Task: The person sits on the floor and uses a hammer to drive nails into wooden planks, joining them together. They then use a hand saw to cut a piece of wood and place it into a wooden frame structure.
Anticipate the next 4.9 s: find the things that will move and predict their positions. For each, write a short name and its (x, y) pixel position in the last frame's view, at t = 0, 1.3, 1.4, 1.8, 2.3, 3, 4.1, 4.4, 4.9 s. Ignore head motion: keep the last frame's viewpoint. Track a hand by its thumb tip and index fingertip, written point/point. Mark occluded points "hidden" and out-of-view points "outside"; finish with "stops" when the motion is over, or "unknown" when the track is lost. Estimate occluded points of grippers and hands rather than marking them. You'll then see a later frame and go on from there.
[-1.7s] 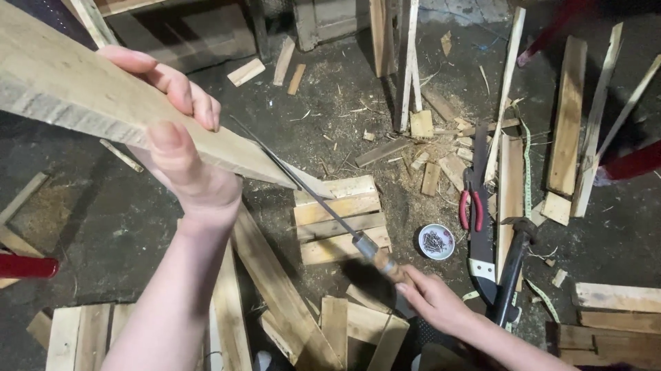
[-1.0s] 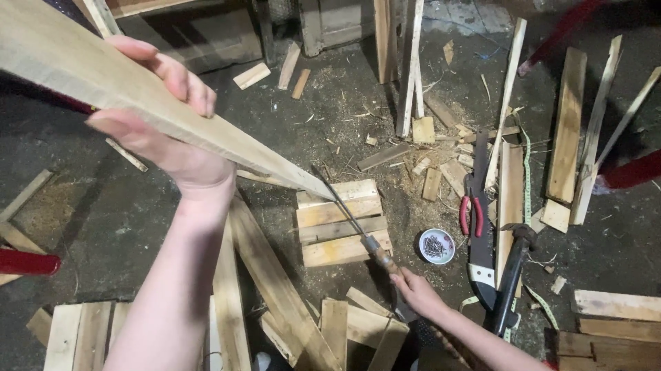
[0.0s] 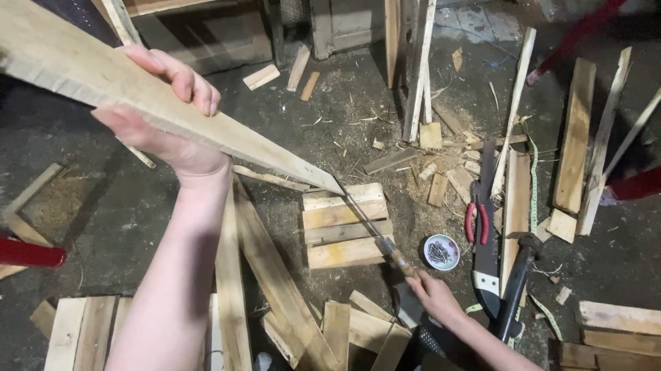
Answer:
long pale wooden plank: (212, 134) (232, 149) (233, 153) (234, 161) (244, 169) (240, 168) (233, 149) (229, 151) (228, 153)
hooked billhook with wooden handle: (385, 246) (397, 242) (403, 242) (406, 246) (398, 249) (393, 252) stops
left hand: (102, 120)/(159, 68) (128, 107)/(194, 107) (128, 108)/(195, 111) (129, 110)/(187, 130) (136, 111)/(177, 141) (130, 112)/(190, 138) (119, 86)/(173, 105) (103, 94)/(166, 106) (107, 90)/(165, 104)
right hand: (410, 281)/(413, 284) (414, 270)/(416, 274) (418, 268)/(421, 277) (418, 271)/(419, 278) (412, 274)/(410, 273) (415, 290)/(413, 291) (411, 294)/(410, 298) stops

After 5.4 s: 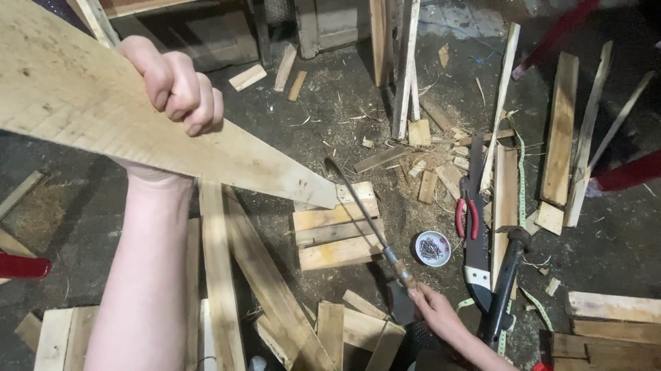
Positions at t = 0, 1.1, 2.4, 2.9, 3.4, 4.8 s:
long pale wooden plank: (209, 153) (208, 147) (249, 100) (253, 97) (252, 97) (263, 96)
left hand: (78, 86)/(145, 106) (99, 79)/(154, 98) (192, 20)/(217, 29) (206, 19)/(225, 26) (205, 23)/(225, 32) (227, 29)/(252, 35)

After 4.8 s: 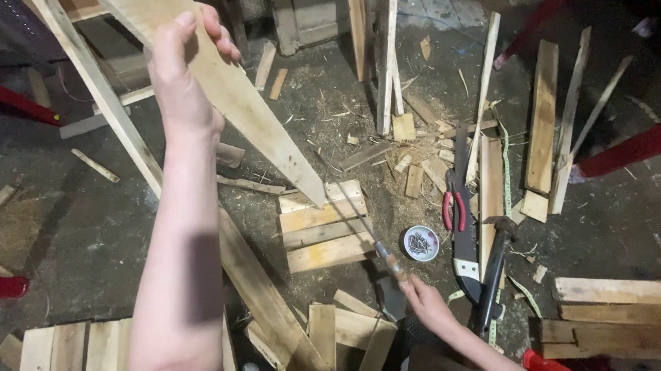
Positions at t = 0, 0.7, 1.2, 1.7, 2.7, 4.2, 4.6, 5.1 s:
long pale wooden plank: (233, 95) (257, 135) (225, 104) (210, 124) (225, 111) (235, 112) (231, 107) (211, 104)
hooked billhook with wooden handle: (381, 249) (491, 240) (480, 242) stops
black claw hammer: (493, 268) (493, 268) (493, 268) (493, 268) (493, 268) (514, 271) (512, 277) (512, 277)
left hand: (188, 25)/(217, 31) (135, 84)/(205, 58) (179, 83)/(199, 8) (192, 123)/(238, 64) (214, 73)/(215, 17) (249, 85)/(255, 73) (238, 84)/(245, 71) (236, 85)/(244, 73)
right hand: (404, 285)/(402, 288) (474, 270)/(483, 272) (386, 221)/(388, 209) (351, 234)/(354, 231) (450, 250)/(462, 228) (503, 282)/(516, 265) (471, 295)/(486, 281) (482, 299)/(498, 277)

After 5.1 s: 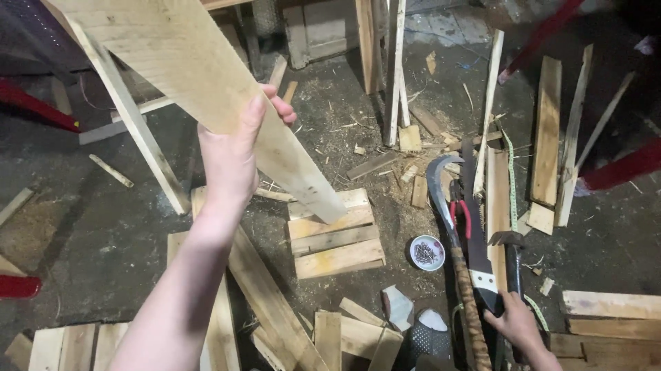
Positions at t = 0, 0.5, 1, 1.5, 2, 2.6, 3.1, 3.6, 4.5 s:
long pale wooden plank: (240, 113) (239, 112) (231, 119) (229, 115) (243, 130) (219, 160) (212, 194) (269, 257) (249, 265)
hooked billhook with wooden handle: (456, 249) (456, 249) (456, 249) (456, 249) (456, 249) (456, 249) (467, 259) (474, 231) (372, 237)
hand saw with black handle: (478, 245) (510, 229) (383, 251) (372, 250) (438, 244) (472, 261) stops
left hand: (264, 97)/(270, 87) (264, 100)/(269, 87) (258, 105)/(260, 90) (248, 102)/(254, 88) (272, 119)/(268, 100) (222, 142)/(233, 133) (174, 186)/(191, 175) (269, 281)/(262, 273) (244, 279)/(242, 277)
right hand: (487, 314)/(503, 292) (498, 317)/(504, 294) (407, 306)/(404, 286) (402, 310)/(396, 295) (444, 305)/(447, 280) (488, 319)/(507, 310) (455, 320)/(467, 307) (470, 313)/(469, 314) (434, 302)/(425, 305)

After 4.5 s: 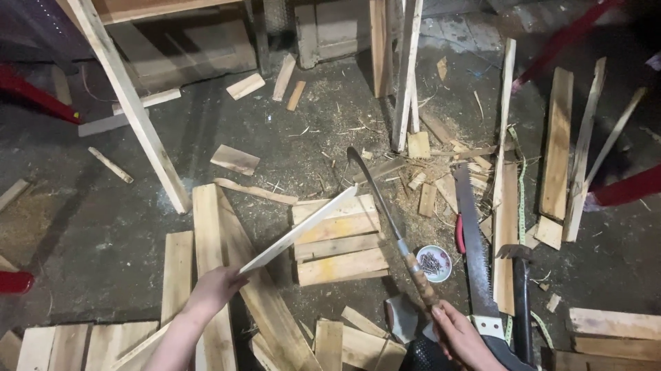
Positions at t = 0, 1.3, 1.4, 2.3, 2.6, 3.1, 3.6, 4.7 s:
long pale wooden plank: (248, 268) (236, 288) (236, 288) (256, 239) (231, 165) (217, 265) (249, 290) (232, 299)
hooked billhook with wooden handle: (409, 260) (403, 266) (402, 267) (423, 265) (460, 257) (645, 259) (395, 315) (369, 350)
left hand: (243, 283)/(241, 281) (251, 296)/(244, 260) (257, 300)/(244, 260) (259, 257)/(257, 244) (265, 225)/(265, 205) (124, 121)/(107, 91) (118, 101)/(168, 135) (14, 132)/(75, 149)
right hand: (437, 310)/(427, 313) (434, 319)/(430, 327) (433, 321)/(430, 330) (444, 330)/(439, 319) (469, 308)/(462, 287) (650, 339)/(601, 307) (404, 346)/(393, 325) outside/(364, 336)

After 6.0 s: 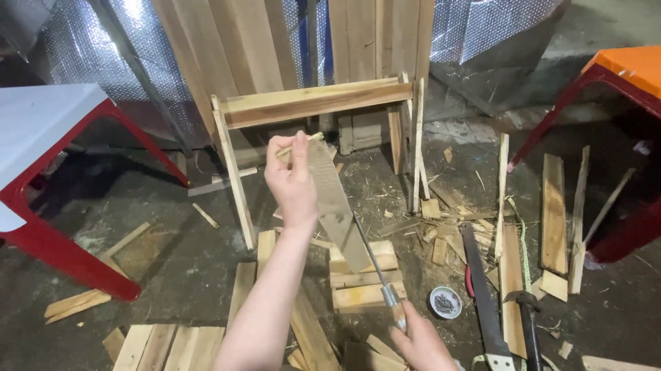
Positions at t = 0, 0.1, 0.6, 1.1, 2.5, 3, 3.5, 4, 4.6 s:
long pale wooden plank: (330, 201) (335, 210) (334, 201) (332, 203) (336, 204) (355, 200) (351, 197) (355, 200) (356, 207)
hooked billhook with wooden handle: (390, 296) (395, 301) (397, 297) (396, 299) (398, 304) (420, 301) (416, 299) (408, 300) (405, 313)
left hand: (302, 140)/(305, 150) (306, 141)/(308, 152) (310, 138)/(311, 150) (304, 136)/(305, 145) (312, 131)/(315, 143) (349, 132)/(347, 141) (345, 130)/(344, 143) (357, 133)/(356, 143) (358, 133)/(359, 145)
right hand: (396, 336)/(394, 309) (397, 339)/(396, 311) (403, 337)/(401, 321) (399, 338)/(399, 309) (400, 343)/(393, 323) (417, 341)/(418, 314) (414, 335)/(413, 315) (408, 338)/(402, 325) (411, 344)/(409, 326)

